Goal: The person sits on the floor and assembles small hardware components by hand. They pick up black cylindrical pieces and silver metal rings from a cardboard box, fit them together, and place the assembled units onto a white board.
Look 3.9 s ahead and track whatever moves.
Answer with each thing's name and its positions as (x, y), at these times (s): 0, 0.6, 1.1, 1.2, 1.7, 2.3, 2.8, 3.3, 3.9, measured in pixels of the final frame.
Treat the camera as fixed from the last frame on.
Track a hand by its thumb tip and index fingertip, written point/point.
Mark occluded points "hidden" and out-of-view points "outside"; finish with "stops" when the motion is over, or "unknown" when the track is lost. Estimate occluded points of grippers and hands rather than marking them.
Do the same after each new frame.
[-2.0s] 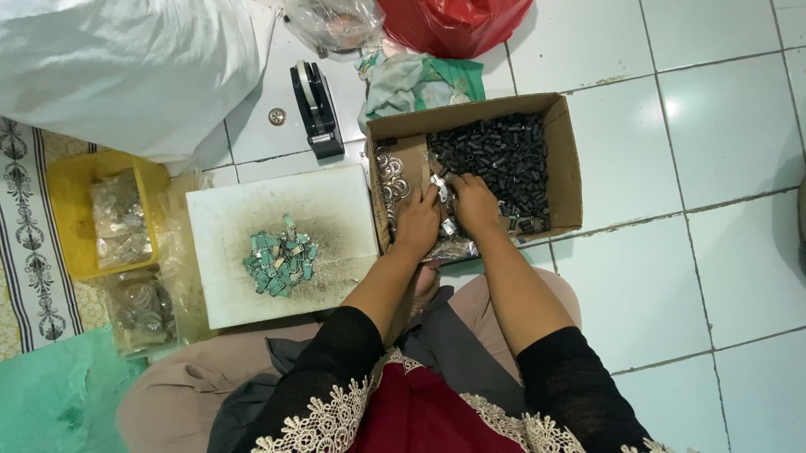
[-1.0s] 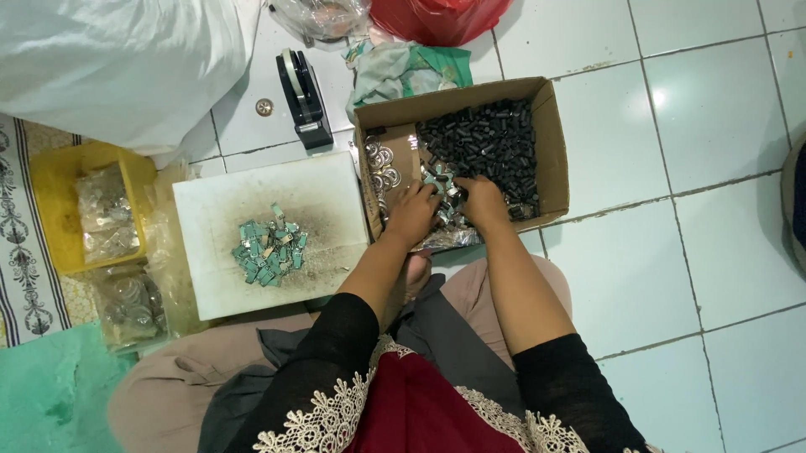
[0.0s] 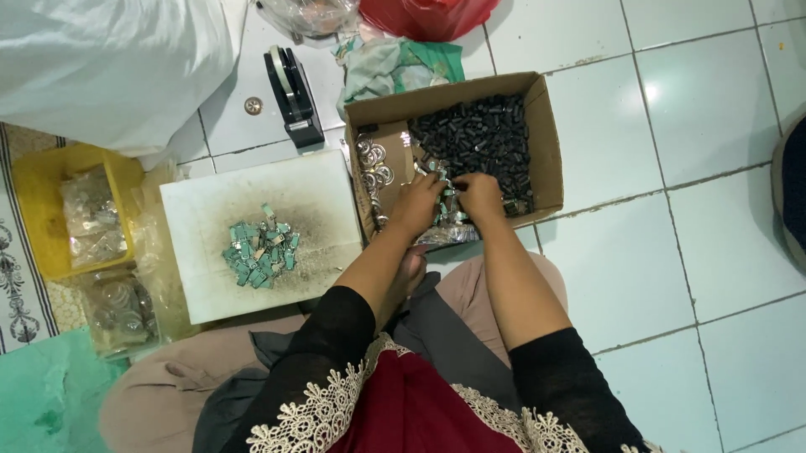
left hand: (436, 203)/(445, 186) (432, 224)/(435, 204) (430, 218)/(428, 212) (430, 215)/(428, 211) (436, 214)/(431, 209) (438, 186)/(436, 180) (448, 194)/(438, 185) (445, 186)/(444, 179) (457, 192)/(449, 183)
right hand: (465, 193)/(454, 178) (452, 218)/(443, 194) (445, 221)/(444, 206) (445, 220)/(443, 206) (444, 210)/(445, 200) (451, 188)/(450, 180) (450, 195)/(449, 183) (450, 186)/(453, 169) (455, 184)/(454, 173)

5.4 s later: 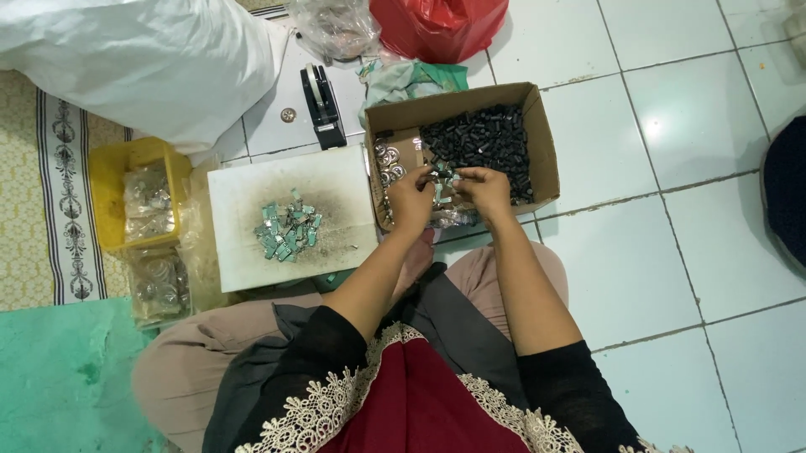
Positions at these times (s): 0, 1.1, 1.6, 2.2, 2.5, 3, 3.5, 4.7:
bunch of small green and silver metal pieces: (445, 181) (275, 224) (296, 218) hidden hidden hidden hidden hidden
left hand: (431, 183)/(432, 168) (260, 230)/(253, 211) (298, 207)/(294, 200) (451, 240)/(460, 229) (447, 234)/(453, 235) (438, 216)/(441, 214) (439, 218)/(439, 210) (415, 193)/(412, 190)
right hand: (448, 183)/(456, 171) (290, 217)/(275, 210) (416, 175)/(415, 167) (481, 212)/(479, 210) (469, 205)/(466, 198) (470, 207)/(468, 208) (469, 207)/(463, 206) (442, 204)/(441, 197)

